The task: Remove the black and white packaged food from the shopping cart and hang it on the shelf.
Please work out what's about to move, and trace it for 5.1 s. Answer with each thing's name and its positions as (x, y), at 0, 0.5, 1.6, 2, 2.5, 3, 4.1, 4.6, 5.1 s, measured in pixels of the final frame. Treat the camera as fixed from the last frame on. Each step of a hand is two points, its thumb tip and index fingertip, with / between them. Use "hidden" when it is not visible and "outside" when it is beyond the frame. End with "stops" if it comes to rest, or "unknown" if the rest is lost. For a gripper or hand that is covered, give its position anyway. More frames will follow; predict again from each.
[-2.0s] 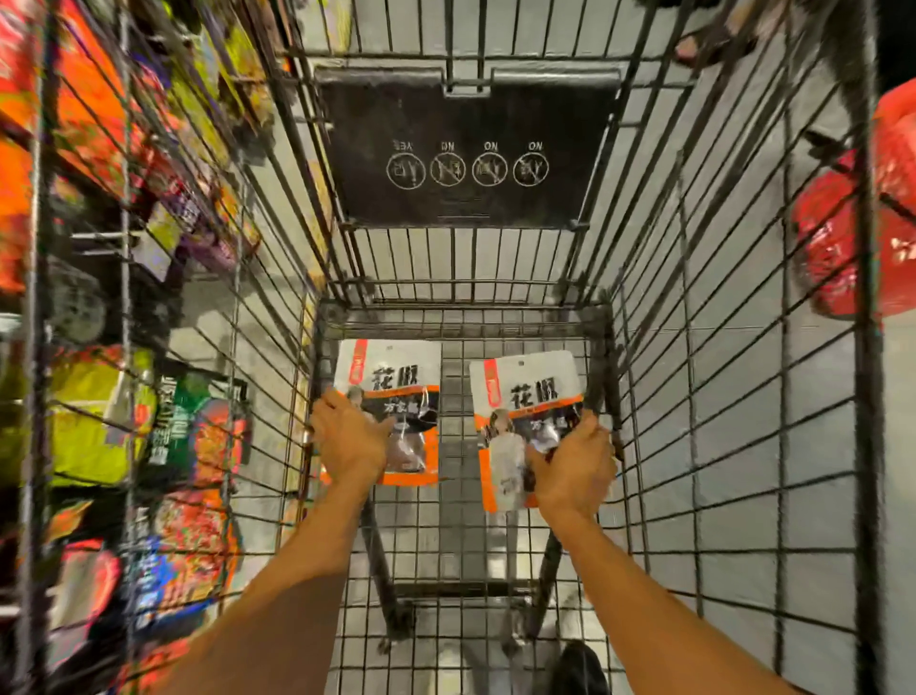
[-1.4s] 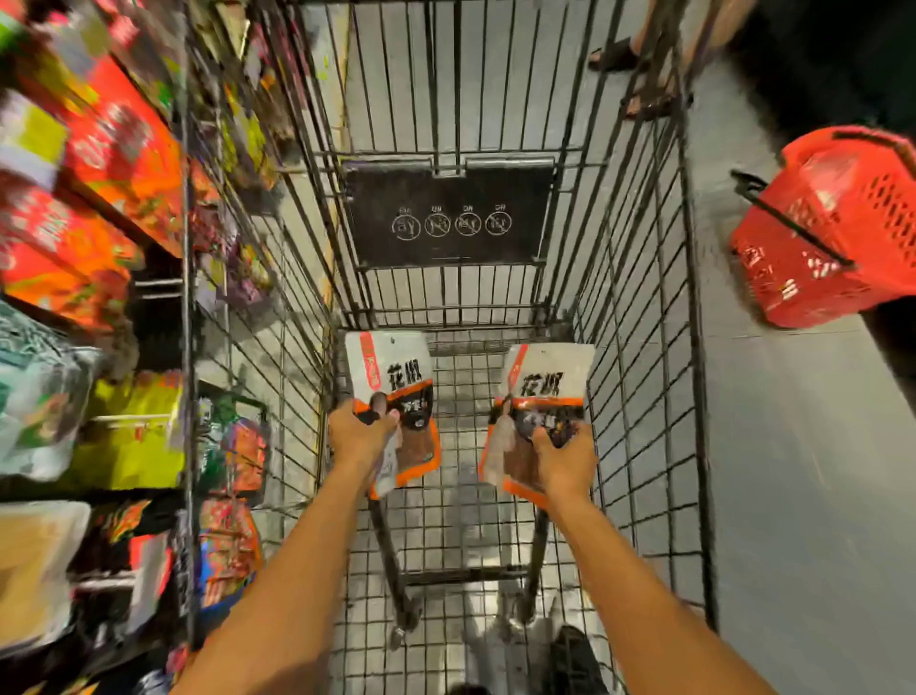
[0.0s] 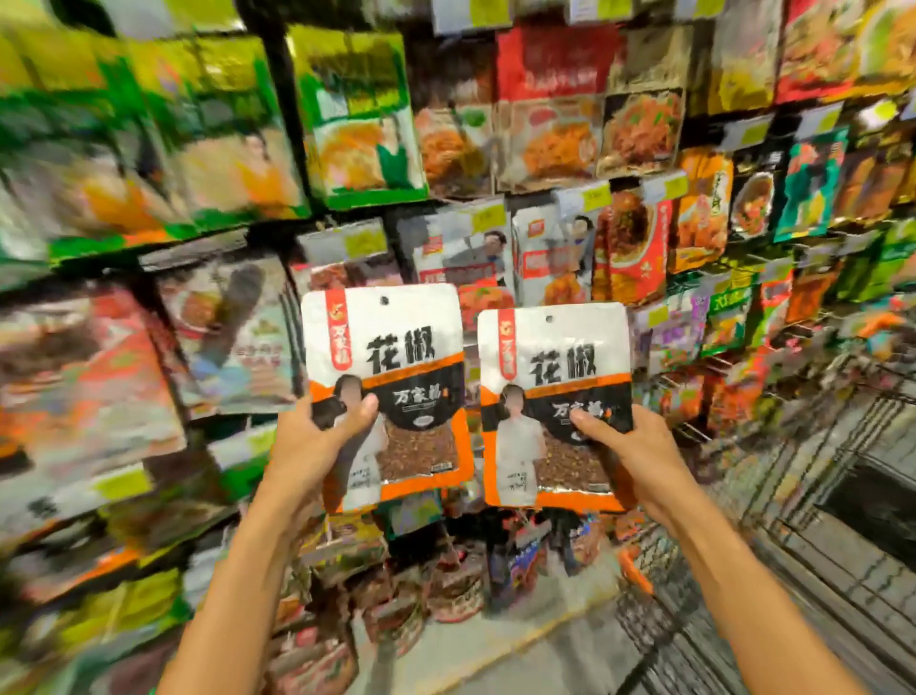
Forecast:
black and white Sichuan pepper packet: (389, 394) outside outside outside outside outside outside outside outside
black and white Sichuan pepper packet: (555, 407) (18, 560) outside outside outside outside hidden hidden hidden
left hand: (374, 398)/(341, 421) outside outside outside outside outside outside outside outside
right hand: (573, 412)/(569, 417) (49, 565)/(102, 546) outside outside outside outside outside outside outside

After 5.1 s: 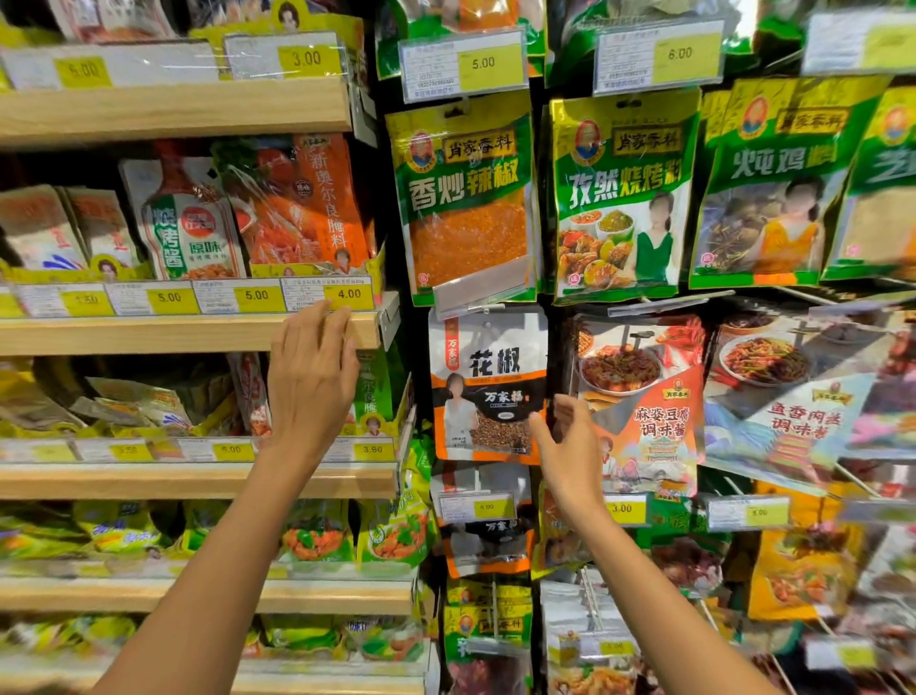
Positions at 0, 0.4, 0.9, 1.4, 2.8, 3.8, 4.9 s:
black and white Sichuan pepper packet: (490, 384) (484, 382) (484, 385) (487, 387) (459, 394) stops
left hand: (344, 334)/(337, 309) (457, 393)/(430, 366) (466, 345)/(436, 349) (473, 337)/(435, 344) (570, 392)/(564, 366) (616, 433)/(590, 415) (610, 411)/(563, 371)
right hand: (533, 410)/(550, 395) (511, 400)/(541, 374) (492, 337)/(504, 363) (496, 346)/(509, 363) (656, 386)/(676, 366) (671, 408)/(674, 393) (631, 396)/(670, 370)

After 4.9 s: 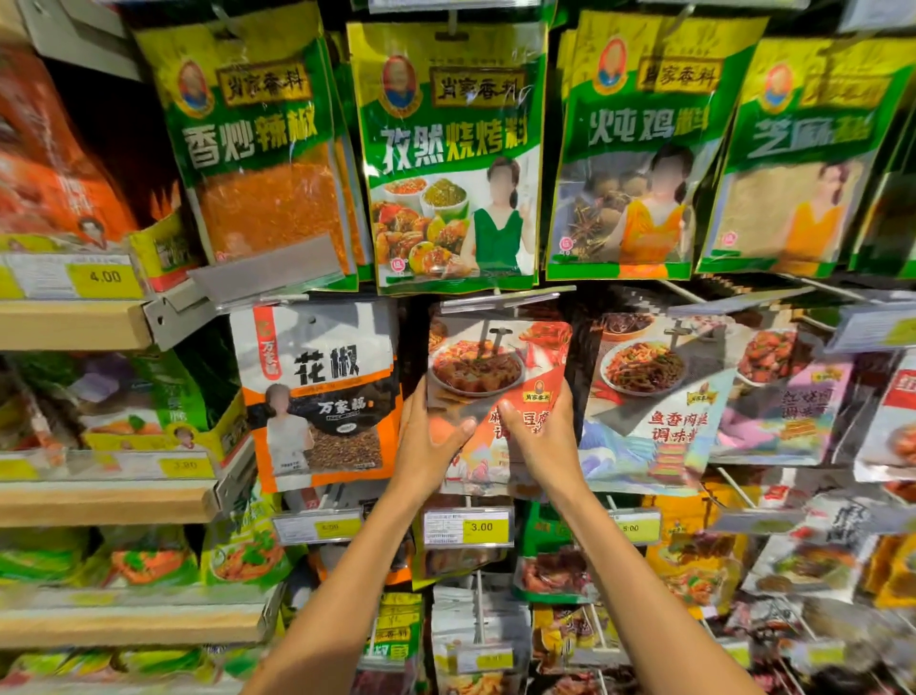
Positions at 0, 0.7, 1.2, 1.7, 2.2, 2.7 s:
green and yellow curry powder packets: hidden outside outside outside outside (913, 175)
left hand: (476, 417)/(432, 370) (479, 415)/(429, 381) (561, 374)/(567, 365) outside outside/(881, 160) (903, 182)/(846, 175)
right hand: (497, 401)/(550, 369) (507, 401)/(564, 365) (683, 377)/(661, 370) outside outside outside

